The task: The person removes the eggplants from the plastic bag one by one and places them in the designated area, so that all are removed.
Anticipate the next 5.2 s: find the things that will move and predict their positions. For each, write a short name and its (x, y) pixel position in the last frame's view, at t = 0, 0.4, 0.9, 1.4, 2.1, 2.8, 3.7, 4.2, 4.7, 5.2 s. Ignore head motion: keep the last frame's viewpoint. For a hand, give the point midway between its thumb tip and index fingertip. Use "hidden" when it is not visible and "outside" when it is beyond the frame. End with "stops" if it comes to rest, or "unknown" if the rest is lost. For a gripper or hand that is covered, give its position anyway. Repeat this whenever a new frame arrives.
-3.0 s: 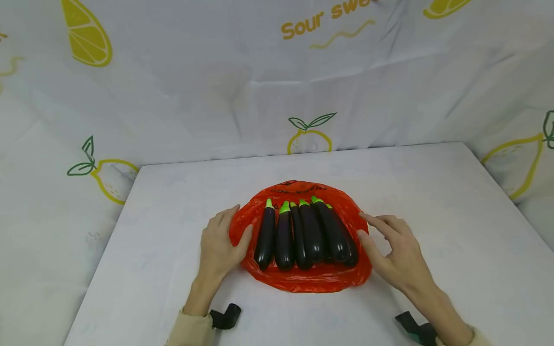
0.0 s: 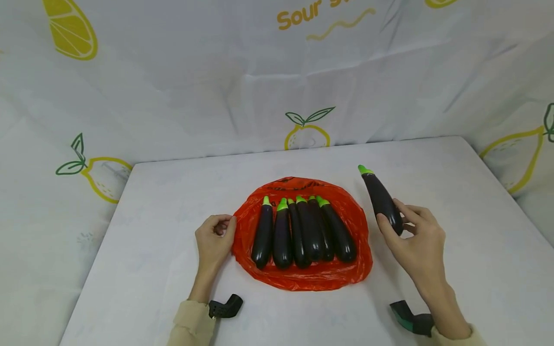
right hand: (395, 211) (396, 211) (392, 213) (392, 215) (391, 215) (389, 215) (383, 210) (355, 219) (326, 229) (317, 233)

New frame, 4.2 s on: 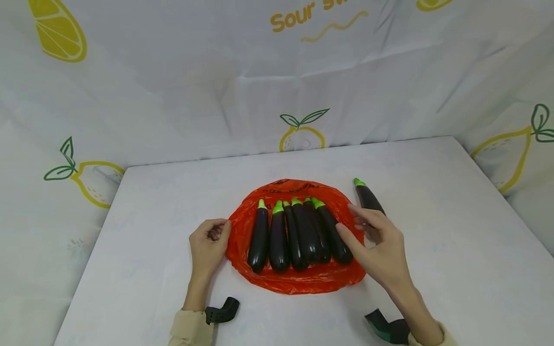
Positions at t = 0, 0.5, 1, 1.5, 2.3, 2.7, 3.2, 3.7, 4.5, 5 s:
dark purple eggplant: (305, 231) (305, 231) (305, 231) (305, 231) (304, 228) (304, 228) (304, 227) (304, 225) (329, 207) (367, 191)
right hand: (351, 220) (322, 231) (314, 235) (313, 233) (311, 233) (311, 234) (312, 234) (314, 233) (341, 215) (381, 200)

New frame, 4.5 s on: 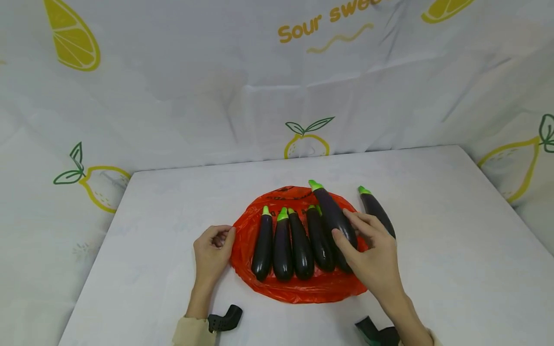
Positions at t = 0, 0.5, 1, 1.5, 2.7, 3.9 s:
dark purple eggplant: (334, 214) (372, 199) (394, 198) (399, 204) (397, 213) (399, 215)
right hand: (346, 223) (386, 208) (408, 205) (415, 207) (413, 220) (415, 215)

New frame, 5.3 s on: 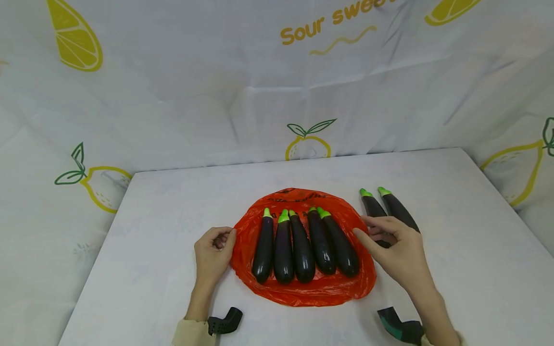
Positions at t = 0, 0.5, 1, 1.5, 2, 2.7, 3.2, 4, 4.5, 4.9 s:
dark purple eggplant: (340, 243) (340, 243) (340, 243) (339, 239) (339, 239) (340, 236) (341, 233) (350, 226) (361, 213) (375, 207)
right hand: (366, 228) (350, 237) (344, 241) (345, 244) (346, 245) (350, 242) (351, 238) (360, 231) (375, 219) (388, 214)

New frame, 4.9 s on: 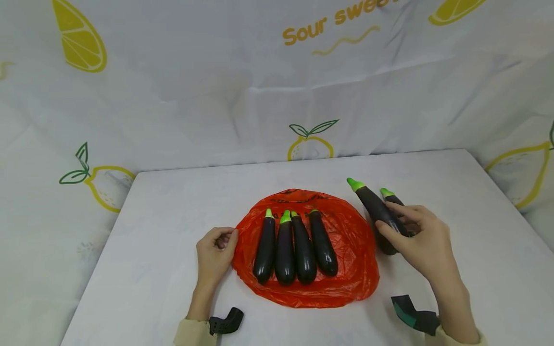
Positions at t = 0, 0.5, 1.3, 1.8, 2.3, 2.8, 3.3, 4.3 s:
dark purple eggplant: (377, 209) (393, 203) (426, 205) (425, 210) (424, 213) (423, 214) (423, 218) (423, 218)
right hand: (391, 216) (406, 211) (441, 211) (442, 217) (441, 220) (439, 221) (439, 220) (428, 209)

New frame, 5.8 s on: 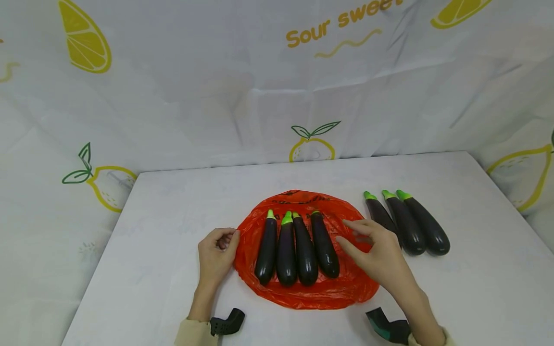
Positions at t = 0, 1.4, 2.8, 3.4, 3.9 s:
dark purple eggplant: (325, 245) (324, 243) (325, 243) (325, 239) (330, 235)
right hand: (348, 234) (327, 249) (329, 248) (333, 247) (340, 243)

